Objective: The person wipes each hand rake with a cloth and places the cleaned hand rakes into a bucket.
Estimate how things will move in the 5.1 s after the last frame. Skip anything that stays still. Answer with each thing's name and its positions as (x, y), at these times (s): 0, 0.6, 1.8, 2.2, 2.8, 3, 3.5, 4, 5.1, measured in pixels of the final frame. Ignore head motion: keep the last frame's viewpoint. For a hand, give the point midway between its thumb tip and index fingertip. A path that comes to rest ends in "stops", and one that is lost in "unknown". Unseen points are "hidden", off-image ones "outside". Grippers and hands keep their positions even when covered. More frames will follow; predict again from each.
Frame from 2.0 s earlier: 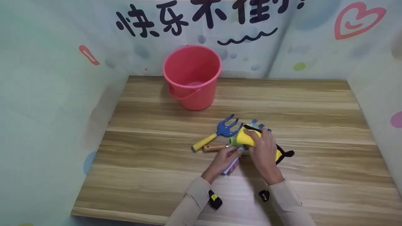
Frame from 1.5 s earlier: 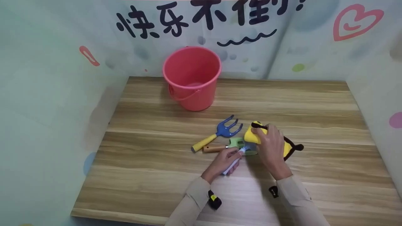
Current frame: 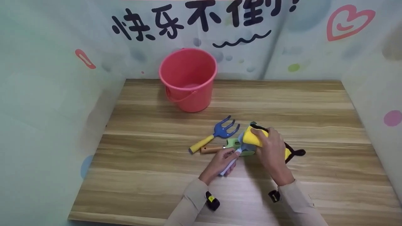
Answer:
light blue hand rake: (240, 150) (240, 149) (246, 152) (247, 153) (248, 152) (249, 154) (244, 151) (223, 128) (180, 80)
yellow cloth with black trim: (264, 141) (285, 133) hidden (264, 154) (280, 145) (282, 142) (284, 140) (282, 150) (279, 151)
left hand: (238, 151) (237, 150) (239, 154) (239, 155) (239, 155) (240, 155) (238, 152) (221, 133) (183, 77)
right hand: (254, 131) (278, 122) unknown

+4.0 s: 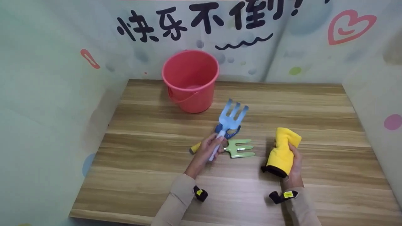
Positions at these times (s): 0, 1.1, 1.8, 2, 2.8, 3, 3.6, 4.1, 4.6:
light blue hand rake: (224, 129) (183, 81) (181, 82) stops
dark blue hand rake with yellow handle: (218, 134) (218, 134) (218, 134) (218, 134) (216, 135) (214, 133) (218, 128) (240, 146) (241, 149)
yellow cloth with black trim: (283, 152) (279, 152) (279, 153) (279, 152) (279, 152) (279, 151) (278, 151) (269, 155) (256, 157)
left hand: (222, 134) (185, 78) (185, 77) (185, 73) (208, 132) (206, 133) (214, 130) (241, 147) (243, 149)
right hand: (283, 137) (281, 138) (280, 138) (280, 137) (279, 137) (279, 137) (279, 137) (270, 139) (253, 139)

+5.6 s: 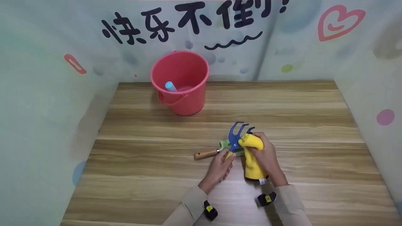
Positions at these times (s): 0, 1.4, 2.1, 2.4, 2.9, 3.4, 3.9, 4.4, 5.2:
yellow cloth with black trim: (253, 156) (253, 157) (256, 155) (261, 153) (270, 143) (252, 159) (255, 150) (258, 147) (253, 157)
right hand: (248, 137) (246, 138) (251, 137) (259, 134) (271, 127) (242, 143) (252, 133) (259, 131) (246, 139)

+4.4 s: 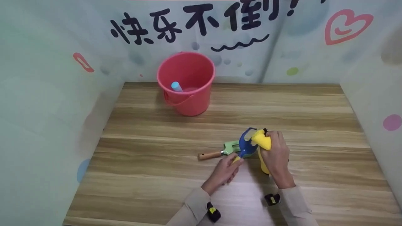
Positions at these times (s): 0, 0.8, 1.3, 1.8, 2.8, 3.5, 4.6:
yellow cloth with black trim: (263, 149) (257, 159) (261, 152) (266, 150) (261, 158) (266, 149) (257, 150)
right hand: (264, 133) (250, 141) (258, 135) (267, 133) (255, 140) (270, 132) (255, 133)

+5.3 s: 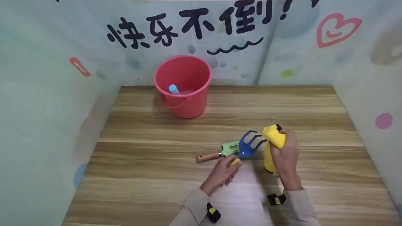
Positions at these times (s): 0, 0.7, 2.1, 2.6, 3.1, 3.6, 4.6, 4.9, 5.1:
yellow cloth with black trim: (272, 146) (253, 157) (272, 148) (253, 159) (259, 160) (262, 156) (253, 161) (257, 166) (260, 168)
right hand: (274, 131) (246, 140) (273, 130) (246, 140) (253, 141) (262, 137) (247, 142) (248, 147) (252, 148)

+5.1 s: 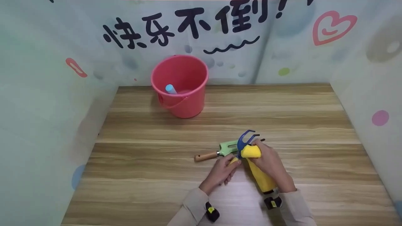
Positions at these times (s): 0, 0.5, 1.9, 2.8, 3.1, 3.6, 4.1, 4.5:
dark blue hand rake with yellow handle: (239, 157) (238, 155) (238, 157) (238, 157) (232, 154) (193, 114) (179, 96) (183, 90)
yellow cloth with black trim: (258, 166) (262, 158) (250, 154) (261, 143) (274, 148) (279, 161) stops
left hand: (239, 158) (238, 156) (237, 159) (238, 160) (234, 156) (194, 116) (182, 86) (180, 79)
right hand: (249, 146) (260, 138) (247, 136) (262, 132) (281, 131) (277, 145) stops

